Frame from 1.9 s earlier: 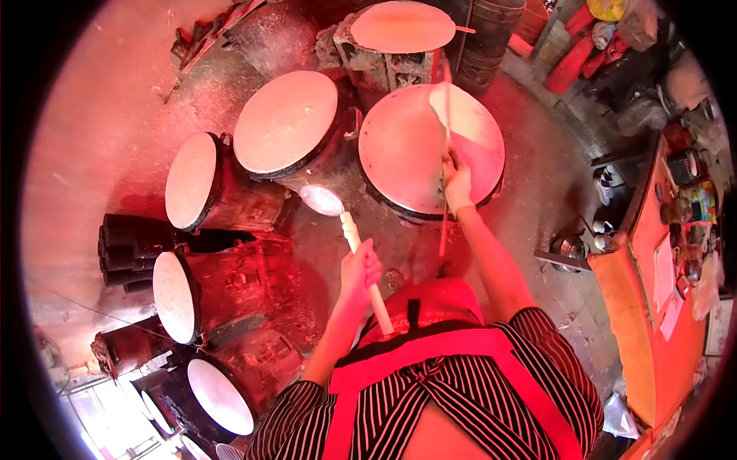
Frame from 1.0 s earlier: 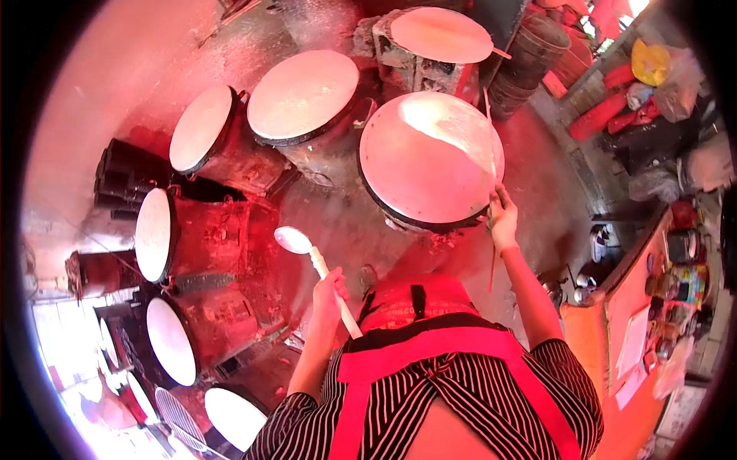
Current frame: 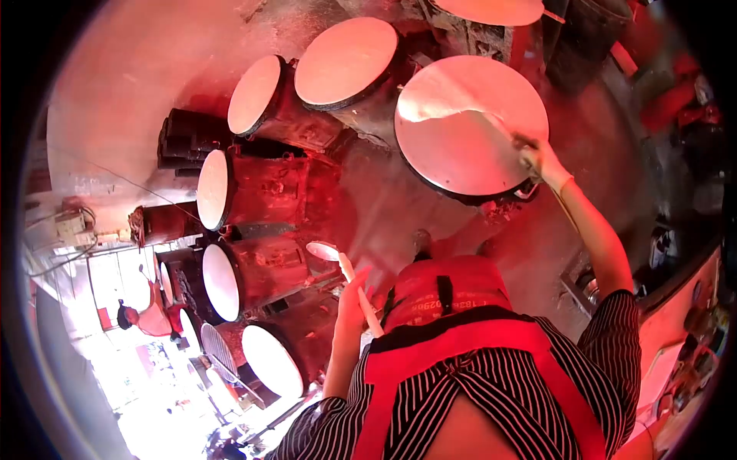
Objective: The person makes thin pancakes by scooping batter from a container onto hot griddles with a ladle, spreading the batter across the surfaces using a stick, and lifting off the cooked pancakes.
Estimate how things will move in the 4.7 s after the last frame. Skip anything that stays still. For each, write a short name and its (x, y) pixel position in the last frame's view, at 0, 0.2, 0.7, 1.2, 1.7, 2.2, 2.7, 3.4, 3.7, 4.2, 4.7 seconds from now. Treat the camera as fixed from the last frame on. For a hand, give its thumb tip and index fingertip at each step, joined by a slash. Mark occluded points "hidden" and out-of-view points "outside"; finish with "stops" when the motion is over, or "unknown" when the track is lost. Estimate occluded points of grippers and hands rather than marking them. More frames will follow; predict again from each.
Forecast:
metal ladle with pale wooden handle: (348, 270) (345, 259) (322, 221) (268, 258) (283, 249) (309, 245) (347, 244) (333, 235) (338, 226) (343, 231) (418, 176)
long flat wooden spreading stick: (516, 140) (507, 186) (473, 248) (371, 128) (396, 207) (452, 212) (474, 214) (528, 185) (457, 199) (509, 175) (457, 215)
left hand: (363, 278)/(364, 270) (359, 264)/(361, 257) (330, 234)/(338, 230) (278, 269)/(283, 265) (291, 262)/(298, 256) (321, 258)/(324, 256) (356, 254)/(357, 258) (340, 244)/(342, 245) (342, 239)/(342, 242) (345, 244)/(343, 247) (427, 189)/(423, 187)
right hand: (522, 152)/(513, 137) (542, 217)/(532, 205) (471, 303)/(472, 286) (366, 129)/(379, 122) (392, 202)/(401, 193) (449, 231)/(449, 222) (478, 232)/(478, 214) (521, 197)/(528, 183) (454, 203)/(461, 188) (500, 195)/(507, 186) (454, 237)/(459, 225)

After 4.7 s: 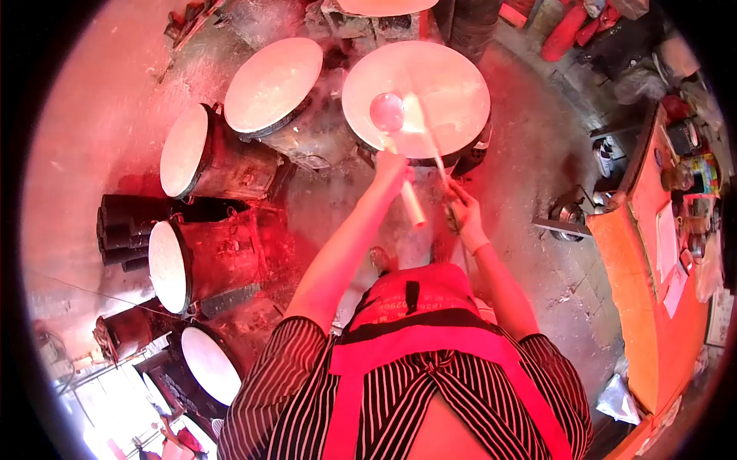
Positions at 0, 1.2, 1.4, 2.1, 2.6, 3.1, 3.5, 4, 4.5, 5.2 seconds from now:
metal ladle with pale wooden handle: (393, 149) (245, 306) (222, 345) (179, 356) (167, 392) (229, 408) (240, 402) (230, 378) (225, 361) (217, 361)
long flat wooden spreading stick: (442, 172) (290, 213) (223, 278) (188, 316) (188, 334) (194, 364) (199, 364) (196, 359) (181, 347) (189, 358)
left hand: (406, 158)/(402, 158) (247, 303)/(251, 303) (225, 340)/(229, 343) (180, 351)/(184, 355) (167, 390)/(169, 385) (228, 406)/(228, 391) (236, 395)/(235, 385) (225, 372)/(223, 362) (221, 356)/(219, 347) (212, 354)/(212, 344)
right hand: (450, 193)/(447, 182) (309, 221)/(310, 216) (234, 275)/(225, 270) (193, 310)/(189, 311) (190, 334)/(187, 332) (192, 365)/(193, 365) (200, 363)/(198, 364) (195, 356)/(198, 359) (176, 341)/(181, 346) (183, 351)/(190, 354)

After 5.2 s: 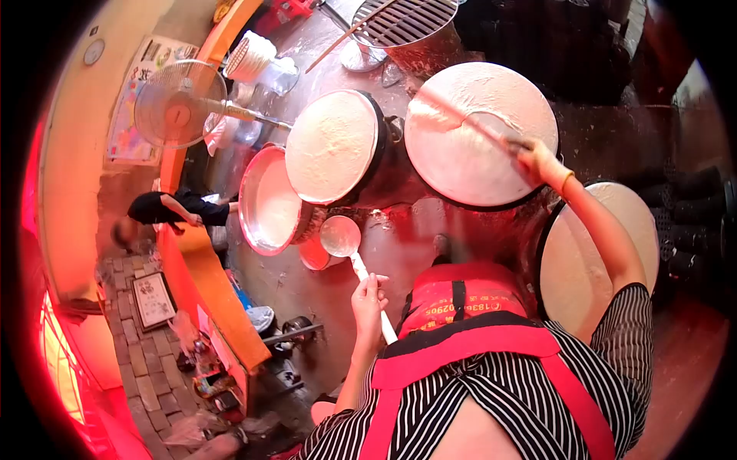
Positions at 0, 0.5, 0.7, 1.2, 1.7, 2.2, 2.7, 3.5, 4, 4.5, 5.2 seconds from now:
metal ladle with pale wooden handle: (360, 269) (348, 222) (324, 223) (281, 250) (294, 256) (332, 258) (366, 265) (350, 254) (346, 254) (360, 259) (367, 241)
long flat wooden spreading stick: (501, 141) (474, 211) (462, 261) (395, 166) (406, 212) (434, 236) (503, 241) (470, 201) (491, 233) (466, 220) (480, 221)
left hand: (371, 275)/(385, 281) (355, 235)/(365, 245) (329, 236)/(338, 245) (288, 265)/(295, 271) (299, 270)/(307, 277) (338, 275)/(348, 283) (374, 280)/(386, 287) (353, 267)/(357, 267) (349, 265)/(354, 266) (362, 271)/(366, 272) (373, 255)/(373, 255)
right hand: (514, 153)/(506, 147) (478, 237)/(478, 221) (459, 292)/(466, 277) (393, 162)/(390, 165) (403, 212)/(406, 207) (435, 251)/(442, 236) (506, 259)/(507, 249) (469, 211)/(480, 202) (481, 236)/(496, 226) (460, 238)/(473, 223) (485, 248)/(490, 232)

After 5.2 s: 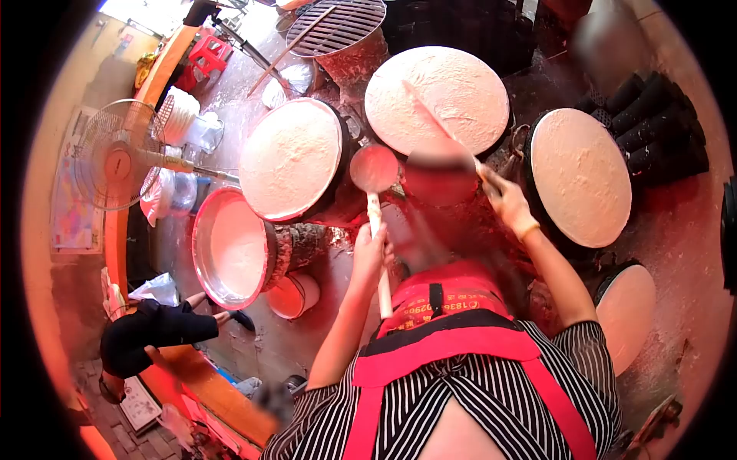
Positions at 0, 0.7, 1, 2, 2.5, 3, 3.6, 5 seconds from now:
metal ladle with pale wooden handle: (374, 214) (380, 134) (354, 157) (348, 243) (340, 248) (284, 247) (220, 291) (208, 231)
long flat wooden spreading stick: (474, 163) (483, 204) (470, 223) (435, 139) (405, 171) (372, 148) (290, 97) (291, 38)
thin round pancake: (290, 159) (290, 159) (290, 159) (290, 159) (290, 159) (290, 159) (290, 159) (322, 4)
left hand: (386, 225)/(385, 228) (389, 138)/(389, 147) (363, 165)/(360, 170) (356, 249)/(360, 248) (348, 250)/(348, 256) (289, 253)/(293, 253) (223, 292)/(229, 289) (207, 235)/(212, 230)
right hand: (489, 185)/(487, 171) (484, 200)/(481, 186) (474, 257)/(481, 245) (434, 143)/(437, 135) (418, 188)/(419, 177) (377, 173)/(385, 175) (291, 98)/(295, 96) (303, 23)/(305, 24)

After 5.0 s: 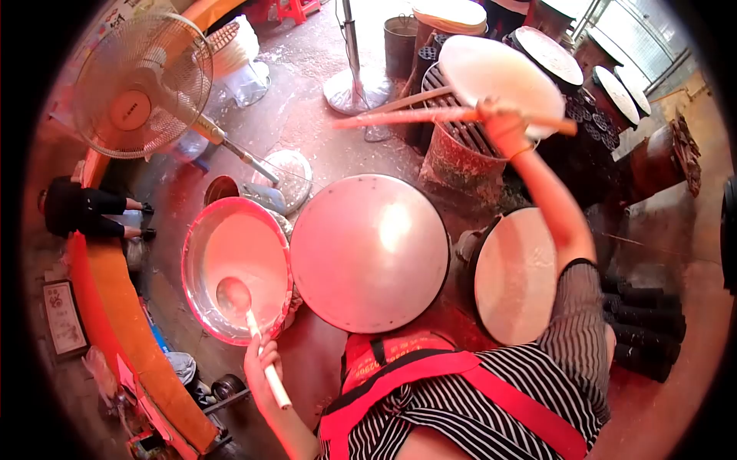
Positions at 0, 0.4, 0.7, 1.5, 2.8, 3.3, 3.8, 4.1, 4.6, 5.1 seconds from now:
metal ladle with pale wooden handle: (254, 329) (245, 348) (207, 326) (190, 306) (315, 312) (374, 268) (250, 305) (238, 351) (240, 346) (263, 366)
long flat wooden spreading stick: (461, 115) (423, 125) (316, 267) (235, 326) (386, 339) (430, 326) (399, 339) (356, 300) (365, 309) (382, 304)
thin round pancake: (501, 83) (487, 110) stops
left hand: (253, 335)/(261, 330) (243, 355)/(252, 346) (214, 330)/(208, 324) (187, 303)/(194, 308) (303, 328)/(300, 311) (386, 281)/(382, 286) (269, 321)/(262, 329) (254, 359)/(253, 361) (256, 358)/(253, 363) (281, 378)/(278, 362)
right hand: (488, 112)/(489, 114) (448, 146)/(451, 142) (332, 290)/(334, 292) (265, 354)/(245, 335) (396, 373)/(400, 350) (421, 355)/(430, 343) (388, 346)/(405, 334) (353, 298)/(365, 285) (360, 310)/(371, 296) (383, 307)/(386, 292)

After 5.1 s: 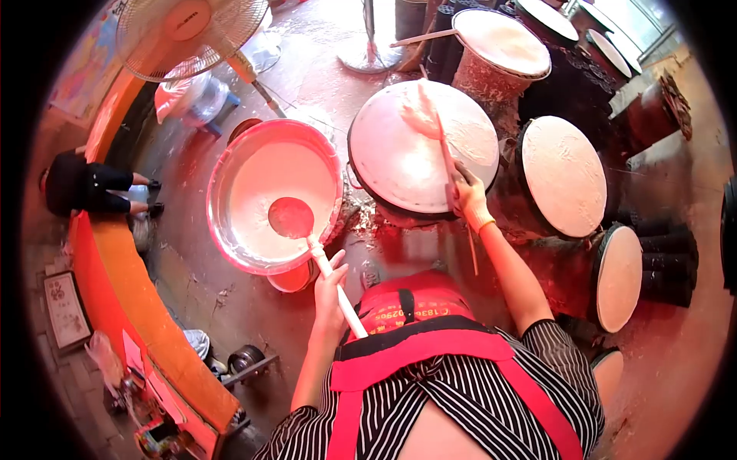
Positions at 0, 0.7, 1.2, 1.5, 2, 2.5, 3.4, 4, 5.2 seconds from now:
metal ladle with pale wooden handle: (320, 258) (349, 289) (346, 287) (323, 269) (249, 320) (264, 312) (340, 303) (375, 286) (375, 231)
long flat wooden spreading stick: (451, 172) (462, 173) (479, 185) (462, 230) (342, 152) (401, 225) (472, 225) (461, 210) (489, 229)
left hand: (344, 266)/(339, 252) (375, 291)/(365, 279) (374, 296)/(368, 283) (344, 283)/(346, 273) (268, 333)/(268, 320) (280, 327)/(284, 314) (362, 314)/(366, 309) (385, 296)/(385, 297) (386, 240)/(381, 244)
right hand: (454, 173)/(453, 162) (485, 183)/(474, 177) (494, 194)/(485, 187) (491, 265)/(485, 253) (339, 155)/(341, 151) (403, 221)/(403, 216) (480, 242)/(474, 232) (459, 230)/(460, 218) (488, 242)/(486, 229)

